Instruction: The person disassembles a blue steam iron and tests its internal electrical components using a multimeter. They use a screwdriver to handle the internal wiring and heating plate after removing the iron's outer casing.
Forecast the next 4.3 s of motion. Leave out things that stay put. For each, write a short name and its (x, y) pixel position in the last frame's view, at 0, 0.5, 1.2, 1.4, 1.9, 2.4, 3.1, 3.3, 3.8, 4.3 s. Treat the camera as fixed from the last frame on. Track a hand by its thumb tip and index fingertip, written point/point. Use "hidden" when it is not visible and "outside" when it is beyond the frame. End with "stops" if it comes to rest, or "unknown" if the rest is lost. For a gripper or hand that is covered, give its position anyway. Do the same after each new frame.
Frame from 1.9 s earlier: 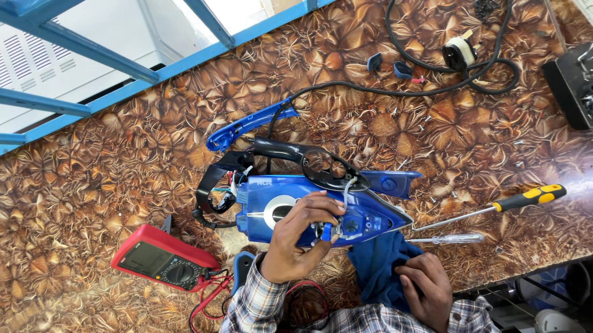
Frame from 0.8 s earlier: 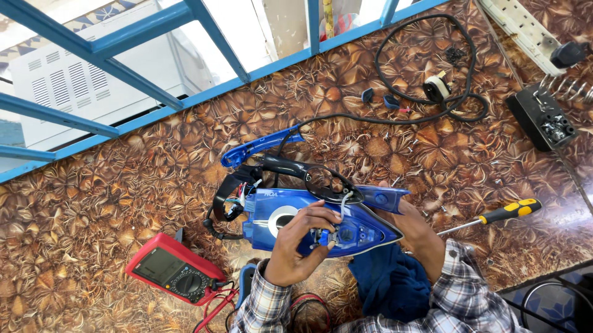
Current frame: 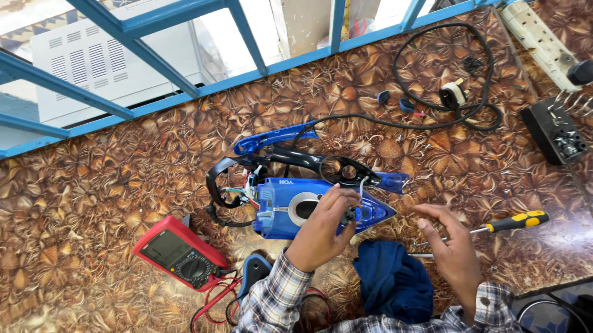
yellow and black screwdriver: (497, 226) (497, 226) (497, 226) (497, 226) (497, 226) (497, 226) (497, 226) (497, 225) (515, 224) (491, 216)
left hand: (354, 222)/(361, 208) (335, 238)/(328, 190) (335, 243)/(327, 185) (335, 243)/(329, 184) (338, 240)/(333, 187) (344, 237)/(342, 190) (352, 239)/(341, 191) (356, 239)/(349, 198) (359, 230)/(357, 208) (360, 226)/(358, 211)
right hand: (421, 221)/(414, 209) (341, 232)/(348, 194) (343, 226)/(341, 201) (342, 222)/(342, 200) (350, 230)/(349, 199) (363, 218)/(363, 210) (439, 211)/(440, 194) (518, 210)/(559, 211) (559, 212)/(590, 193) (534, 214)/(579, 190)

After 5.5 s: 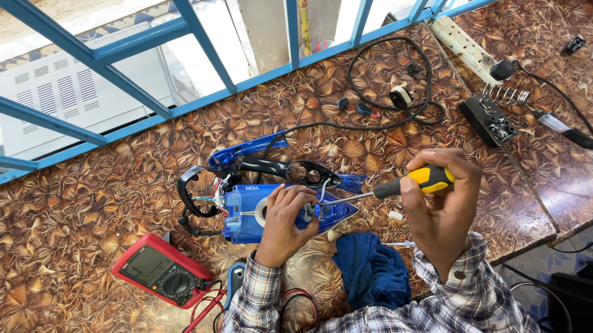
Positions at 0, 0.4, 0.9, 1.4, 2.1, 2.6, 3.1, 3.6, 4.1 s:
yellow and black screwdriver: (386, 190) (366, 191) (321, 189) hidden hidden hidden hidden hidden hidden
left hand: (317, 219)/(317, 205) (318, 221)/(318, 207) (318, 219)/(317, 203) (319, 221)/(320, 205) (323, 225)/(323, 207) (329, 224)/(324, 206) (329, 226)/(325, 202) (325, 203)/(320, 218) (331, 201)/(328, 190)
right hand: (410, 180)/(432, 158) (368, 183)/(385, 157) (304, 203)/(309, 177) (355, 199)/(328, 193) (344, 206)/(313, 197) (351, 219)/(323, 208) (334, 202)/(331, 192) (339, 225)/(312, 213) (344, 207)/(328, 190)

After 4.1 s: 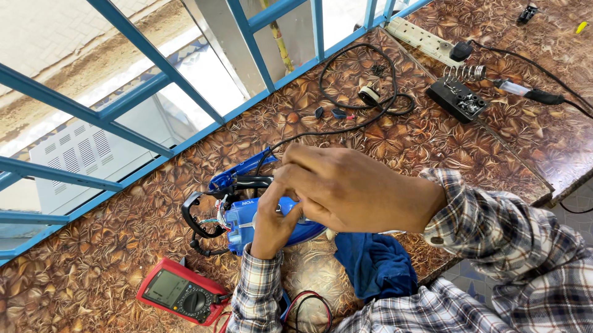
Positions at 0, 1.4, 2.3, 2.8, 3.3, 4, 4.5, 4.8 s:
blue steam iron: (275, 221) (286, 216) (285, 222) (283, 223) stops
yellow and black screwdriver: hidden (374, 172) (331, 196) hidden hidden hidden (316, 210) (319, 205)
left hand: (307, 199)/(302, 190) (274, 221)/(282, 211) (310, 228)/(301, 201) stops
right hand: (299, 197)/(279, 183) (380, 172)/(363, 159) (344, 196)/(326, 183) (317, 238)/(330, 222) (326, 222)/(310, 213) (323, 221)/(298, 212) (331, 240)/(302, 232) (330, 235)/(303, 229)

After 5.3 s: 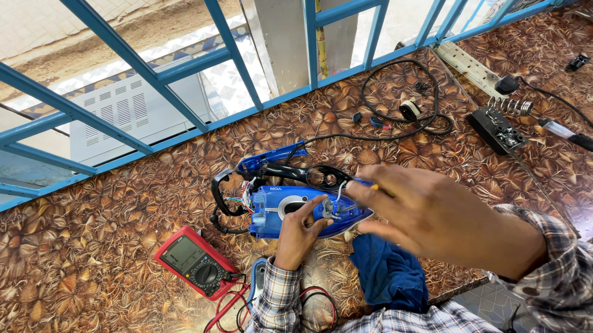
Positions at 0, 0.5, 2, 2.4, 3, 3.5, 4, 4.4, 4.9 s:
yellow and black screwdriver: (372, 188) hidden (372, 196) (412, 188) (449, 189) (439, 200) (404, 223) (448, 223) (344, 219)
small blue and grey steam button assembly: (330, 209) (329, 209) (327, 207) (328, 207) (335, 250) (333, 255) stops
left hand: (332, 221)/(326, 195) (332, 222)/(324, 193) (330, 219)/(322, 192) (330, 217)/(322, 191) (336, 265)/(328, 238) (336, 269)/(328, 236) (320, 241)/(324, 270) (306, 238)/(319, 252) (303, 230)/(311, 244)
right hand: (359, 236)/(349, 191) (377, 226)/(349, 207) (387, 205)/(373, 189) (447, 185)/(450, 163) (503, 167)/(503, 157) (491, 181)/(494, 171) (443, 208)/(448, 195) (470, 188)/(465, 183) (329, 220)/(329, 210)

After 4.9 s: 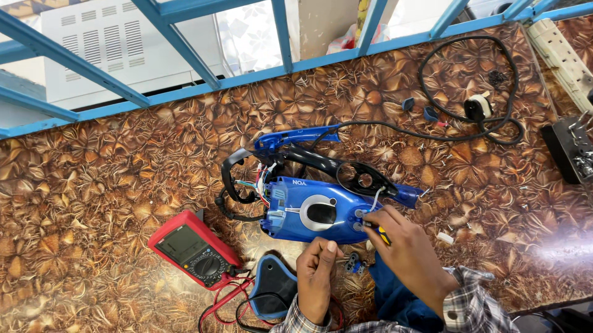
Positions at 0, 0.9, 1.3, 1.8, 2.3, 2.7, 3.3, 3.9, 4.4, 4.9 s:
yellow and black screwdriver: (382, 235) (432, 242) (422, 245) (420, 242) (427, 245) stops
small metal spring: hidden (399, 234) (392, 239) (391, 237) (400, 239) (405, 234) stops
left hand: (332, 243)/(340, 259) (348, 241)/(342, 216) (367, 244)/(359, 201) (364, 234)/(365, 203) (367, 228)/(365, 198) (365, 226)/(366, 197) (370, 231)/(366, 198) stops
right hand: (364, 233)/(364, 220) (403, 243)/(398, 233) (396, 242)/(387, 241) (395, 239)/(384, 238) (401, 242)/(393, 238) (406, 240)/(403, 236) (408, 240)/(405, 237) (408, 245)/(406, 242) (406, 246)/(405, 243) (406, 246)/(401, 239)

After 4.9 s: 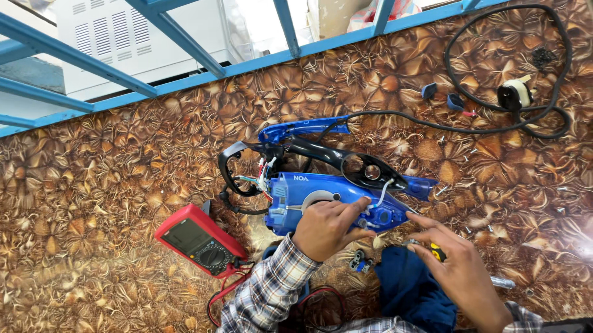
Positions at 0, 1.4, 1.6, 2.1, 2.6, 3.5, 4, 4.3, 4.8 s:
blue steam iron: (334, 203) (330, 215) (330, 215) (328, 215) (331, 211) (329, 210) (333, 209) stops
yellow and black screwdriver: (437, 253) (379, 273) (381, 268) (414, 282) (422, 290) (421, 290) (422, 281) stops
small metal spring: (412, 241) (363, 271) (363, 265) (370, 253) (372, 245) (373, 244) (370, 235) (375, 230) (376, 229)
left hand: (374, 235)/(367, 198) (329, 280)/(331, 266) (292, 256)/(273, 237) (293, 239)/(268, 213) (292, 238)/(267, 224) (296, 241)/(266, 217) (305, 249)/(270, 232) (309, 253)/(273, 237) (313, 253)/(275, 237)
right hand: (410, 251)/(406, 243) (355, 279)/(358, 277) (357, 272)/(361, 269) (376, 257)/(375, 250) (379, 247)/(377, 247) (377, 244)/(377, 241) (380, 234)/(381, 226) (385, 230)/(385, 222) (386, 227)/(386, 222)

